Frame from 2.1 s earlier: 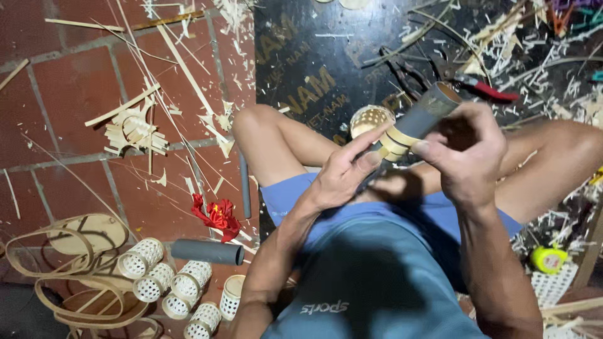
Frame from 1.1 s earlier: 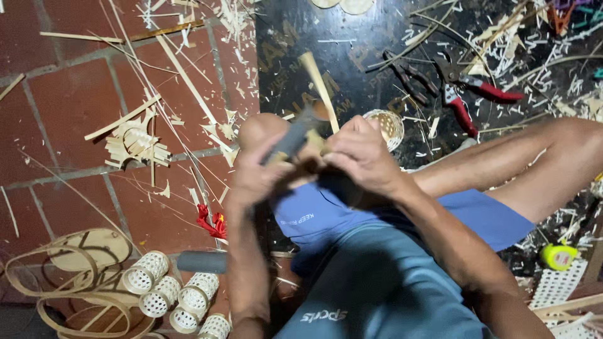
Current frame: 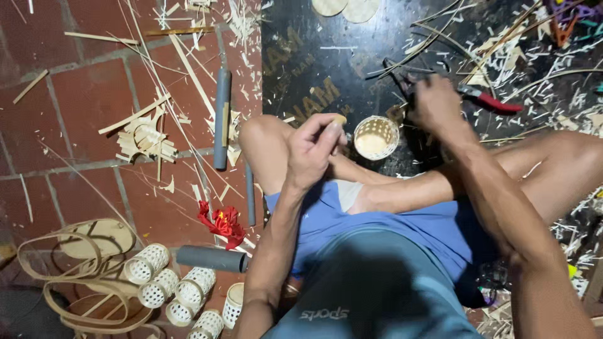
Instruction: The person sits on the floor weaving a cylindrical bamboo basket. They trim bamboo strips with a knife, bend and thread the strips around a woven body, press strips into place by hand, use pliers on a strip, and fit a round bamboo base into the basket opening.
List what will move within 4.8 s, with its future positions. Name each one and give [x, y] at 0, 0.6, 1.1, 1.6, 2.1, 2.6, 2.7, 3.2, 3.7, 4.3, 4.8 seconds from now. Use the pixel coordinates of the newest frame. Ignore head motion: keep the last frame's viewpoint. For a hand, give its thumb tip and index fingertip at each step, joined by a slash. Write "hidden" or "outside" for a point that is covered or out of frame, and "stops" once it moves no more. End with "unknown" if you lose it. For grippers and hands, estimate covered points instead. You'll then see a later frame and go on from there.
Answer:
curved bamboo strip: [339, 121] [355, 123] [323, 140] [337, 144] [279, 139] [333, 131] [330, 131] [334, 135] [313, 110] [380, 123] [476, 124]
black pliers: [403, 83] [426, 103] [388, 150] [385, 167] [390, 160] [402, 143] [400, 144] [390, 164] [418, 108] [402, 92] [402, 92]
left hand: [336, 125]/[342, 119] [354, 127]/[360, 120] [357, 137]/[357, 131] [344, 149]/[345, 147] [220, 120]/[227, 112] [355, 135]/[358, 124] [359, 135]/[360, 126] [358, 148]/[356, 143] [317, 115]/[320, 106] [270, 111]/[283, 112] [361, 148]/[349, 135]
right hand: [415, 112]/[423, 83] [436, 134]/[423, 116] [398, 167]/[397, 154] [404, 190]/[407, 183] [396, 180]/[394, 171] [409, 167]/[410, 145] [405, 164]/[408, 145] [407, 192]/[405, 187] [418, 118]/[420, 106] [441, 100]/[423, 93] [584, 154]/[558, 151]

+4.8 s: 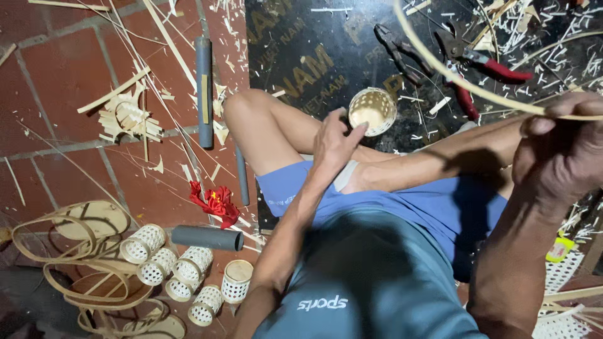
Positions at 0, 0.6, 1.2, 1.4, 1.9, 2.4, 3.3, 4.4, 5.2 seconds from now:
curved bamboo strip: [481, 92] [464, 132] [379, 129] [367, 120] [361, 118] stops
woven cylindrical bamboo basket: [372, 111] [372, 111] [372, 111] [372, 111] [358, 117] [360, 116] [350, 120] stops
left hand: [355, 121]/[343, 107] [355, 97]/[364, 83] [358, 174]/[365, 168] [369, 163]/[372, 152] [368, 148]/[373, 137] [369, 137]/[371, 136] [356, 150]/[358, 143] [355, 147]/[353, 136] [352, 152]/[357, 142]
right hand: [597, 124]/[569, 121] [576, 146]/[554, 139] [419, 154]/[408, 146] [406, 148]/[389, 139] [399, 146]/[382, 138] [398, 148]/[384, 140] [383, 149]/[376, 142] [366, 146]/[365, 139] [380, 152]/[377, 144]

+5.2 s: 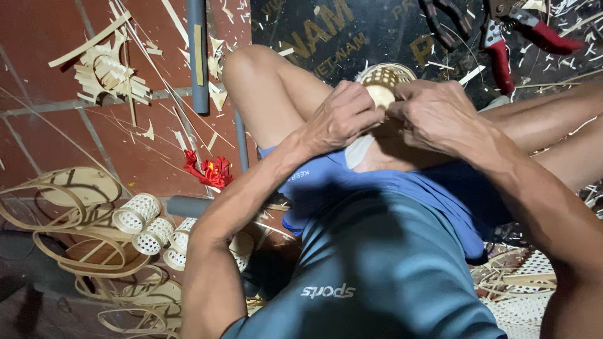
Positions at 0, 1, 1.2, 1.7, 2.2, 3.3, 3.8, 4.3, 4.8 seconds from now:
curved bamboo strip: [382, 87] [395, 218] [406, 243] [402, 188] [393, 146] [408, 121] [434, 133] [419, 156] [418, 167]
woven cylindrical bamboo basket: [386, 89] [367, 217] [372, 242] [384, 248] [382, 189] [399, 177] [430, 183] [414, 178] [412, 178]
left hand: [372, 126]/[380, 115] [367, 237]/[378, 210] [369, 257]/[385, 236] [375, 271]/[389, 269] [380, 224]/[385, 218] [365, 212]/[395, 205] [376, 214]/[389, 213] [370, 229]/[366, 230] [360, 233]/[363, 224]
right hand: [403, 127]/[400, 118] [419, 232]/[381, 171] [427, 259]/[388, 205] [424, 277]/[417, 257] [416, 208]/[410, 184] [433, 214]/[420, 192] [454, 219]/[439, 203] [446, 221]/[434, 214] [442, 222]/[425, 213]

